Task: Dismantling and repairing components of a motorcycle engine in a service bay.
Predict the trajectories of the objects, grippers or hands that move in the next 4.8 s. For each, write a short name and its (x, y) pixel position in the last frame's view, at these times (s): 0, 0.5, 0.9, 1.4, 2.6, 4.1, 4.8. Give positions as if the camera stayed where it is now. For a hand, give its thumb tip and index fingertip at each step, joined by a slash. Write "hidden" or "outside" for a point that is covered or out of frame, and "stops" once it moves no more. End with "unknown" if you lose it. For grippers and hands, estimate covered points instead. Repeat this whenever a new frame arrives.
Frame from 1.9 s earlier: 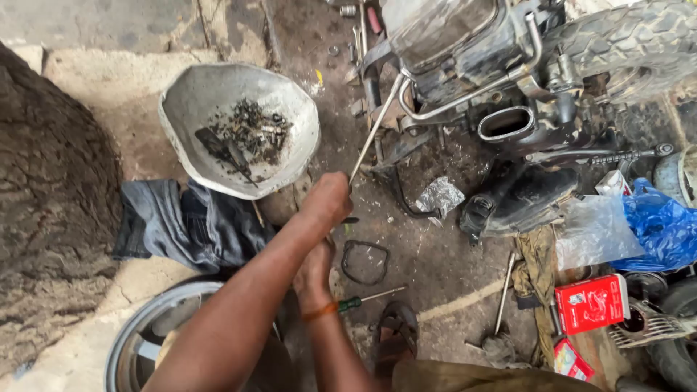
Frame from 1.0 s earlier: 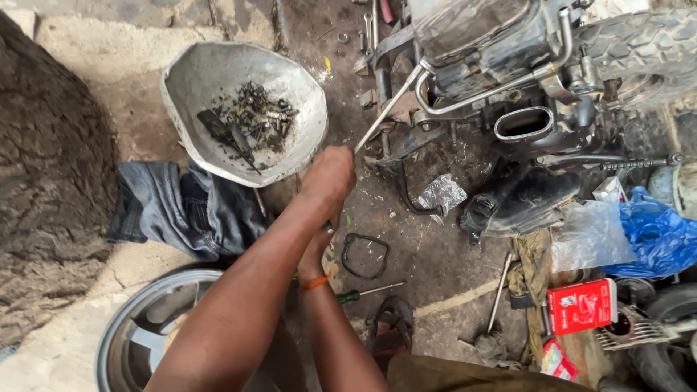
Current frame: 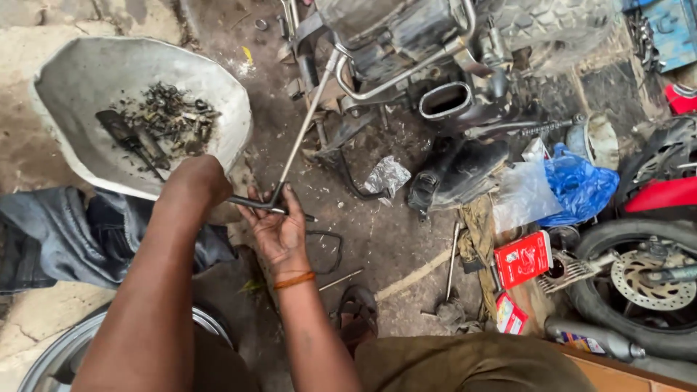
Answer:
T-handle socket wrench: (302, 134) (298, 136) (304, 142) (291, 140) (282, 134) (304, 120) (303, 117)
left hand: (220, 189)/(212, 181) (233, 156)/(204, 153) (253, 188)/(246, 183) (250, 190)/(234, 171) (269, 193)/(261, 185) (235, 166)/(250, 157) (251, 174)/(257, 176)
right hand: (289, 188)/(278, 192) (292, 188)/(269, 195) (290, 195)/(259, 214) (199, 188)/(198, 171) (195, 222)/(225, 212) (221, 177)/(223, 161) (215, 168)/(220, 172)

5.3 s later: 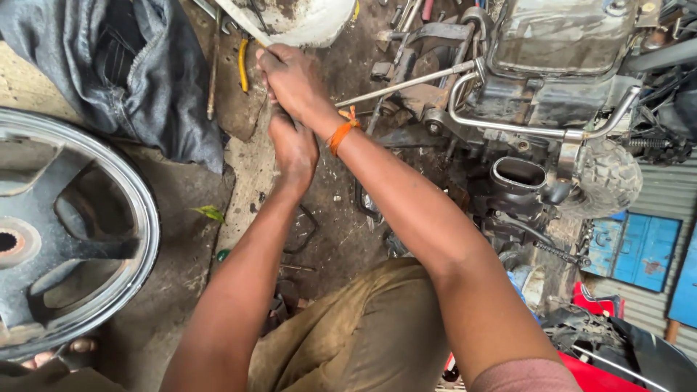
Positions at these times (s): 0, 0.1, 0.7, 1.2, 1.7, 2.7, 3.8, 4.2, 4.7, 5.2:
T-handle socket wrench: (377, 94) (377, 96) (380, 94) (373, 89) (380, 97) (372, 100) (385, 121) (381, 126) (371, 126) (377, 123)
left hand: (304, 106)/(296, 103) (302, 104)/(298, 101) (300, 103)/(302, 108) (297, 67)/(299, 90) (264, 77)/(284, 113) (264, 81)/(286, 114) (311, 145)/(313, 141) (325, 165)/(300, 137) (283, 131)/(306, 132) (308, 135)/(316, 147)
right hand: (259, 55)/(260, 77) (255, 53)/(258, 76) (271, 86)/(272, 80) (675, 82)/(647, 75) (628, 121)/(607, 101) (641, 114)/(613, 110) (272, 118)/(293, 138) (260, 128)/(276, 129) (255, 160)/(293, 171) (333, 159)/(337, 149)

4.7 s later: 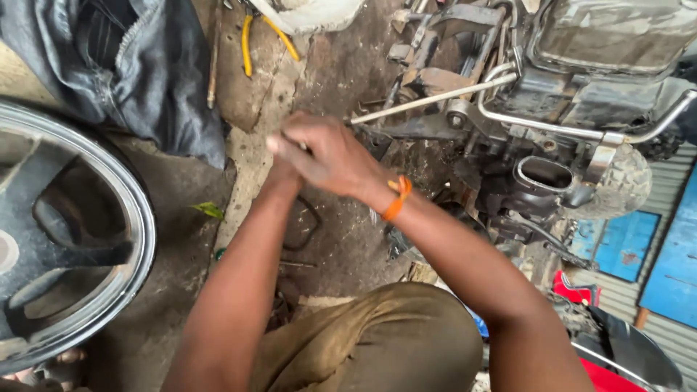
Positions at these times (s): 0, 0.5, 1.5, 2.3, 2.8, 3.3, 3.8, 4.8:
T-handle socket wrench: (394, 110) (394, 107) (403, 103) (405, 111) (399, 105) (392, 105) (399, 108) (395, 127)
left hand: (295, 112)/(319, 113) (319, 117)/(328, 130) (287, 42)/(300, 67) (278, 102)/(293, 128) (360, 70)/(361, 110) (370, 130)/(357, 146) (366, 128)/(347, 140) (327, 125)/(332, 129)
right hand: (272, 143)/(312, 156) (357, 145)/(361, 135) (325, 154)/(314, 166) (304, 134)/(313, 136) (330, 130)/(319, 131) (333, 128)/(326, 138) (334, 94)/(323, 96) (324, 160)/(327, 160)

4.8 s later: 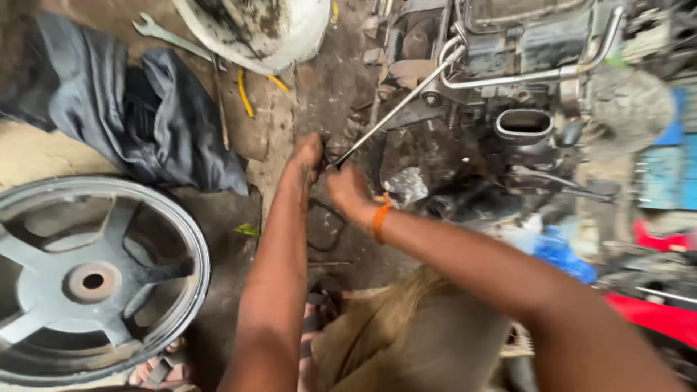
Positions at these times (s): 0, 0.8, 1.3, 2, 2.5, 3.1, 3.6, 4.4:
T-handle socket wrench: (387, 118) (392, 111) (400, 107) (380, 94) (375, 74) (377, 69) (361, 57) (374, 62)
left hand: (328, 134)/(334, 135) (312, 101)/(321, 116) (309, 104)/(327, 125) (307, 101)/(317, 105) (319, 84)/(321, 94) (304, 66)/(303, 82) (303, 56)/(316, 64) (301, 51)/(300, 59)
right hand: (332, 162)/(336, 162) (315, 136)/(313, 145) (324, 135)/(329, 146) (369, 71)/(360, 83) (375, 45)/(361, 57) (378, 43)/(364, 57) (293, 93)/(286, 100) (299, 82)/(297, 100)

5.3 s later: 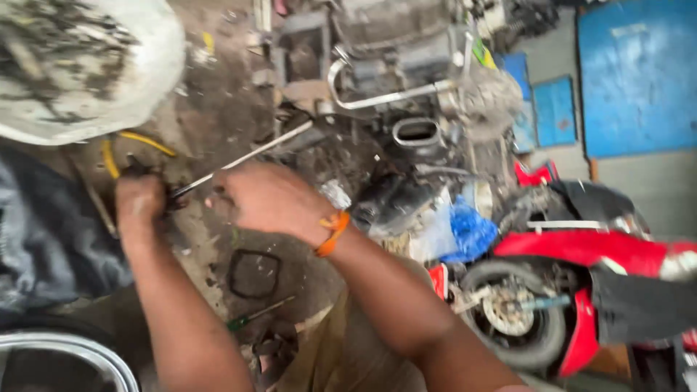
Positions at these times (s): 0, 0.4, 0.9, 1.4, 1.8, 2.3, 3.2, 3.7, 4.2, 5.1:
T-handle socket wrench: (234, 163) (240, 214) stops
black plastic air filter box: (390, 203) (390, 203) (390, 203) (390, 203) (395, 206) (384, 205) (393, 234) stops
left hand: (158, 175)/(156, 183) (236, 155)/(214, 169) (379, 160)/(368, 156) (297, 82)/(276, 83) (470, 206)/(448, 185) (624, 312)/(617, 294) (431, 260)/(411, 237) (480, 114)/(510, 66) (462, 94)/(462, 65) (468, 110)/(475, 60)
right hand: (212, 204)/(223, 194) (345, 199)/(361, 197) (505, 260)/(509, 252) (402, 241)/(408, 239) (406, 218)/(413, 234) (393, 208)/(397, 233) (401, 248)/(397, 255) (460, 179)/(475, 173) (472, 112)/(490, 93) (484, 120)/(502, 103)

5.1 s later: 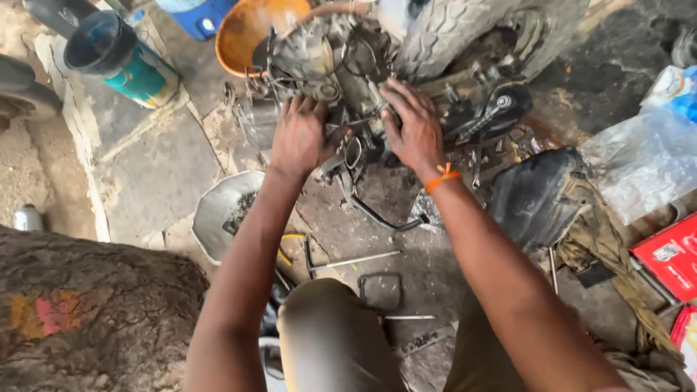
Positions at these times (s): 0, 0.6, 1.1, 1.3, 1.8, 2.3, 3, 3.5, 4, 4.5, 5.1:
left hand: (349, 127)/(323, 98) (274, 86)/(285, 95) (277, 91)/(286, 92) (277, 100)/(283, 96) (273, 95)/(281, 82) (325, 101)/(321, 88) (375, 120)/(360, 88) (360, 115)/(361, 89) (368, 115)/(352, 86) (367, 117)/(345, 104) (366, 120)/(364, 119)
right hand: (383, 111)/(383, 87) (300, 100)/(314, 111) (286, 90)/(293, 104) (299, 84)/(308, 106) (398, 103)/(395, 92) (438, 203)/(437, 199) (470, 242)/(464, 237) (476, 241)/(474, 236) (472, 237)/(471, 233) (425, 198)/(420, 190) (370, 80)/(381, 74)

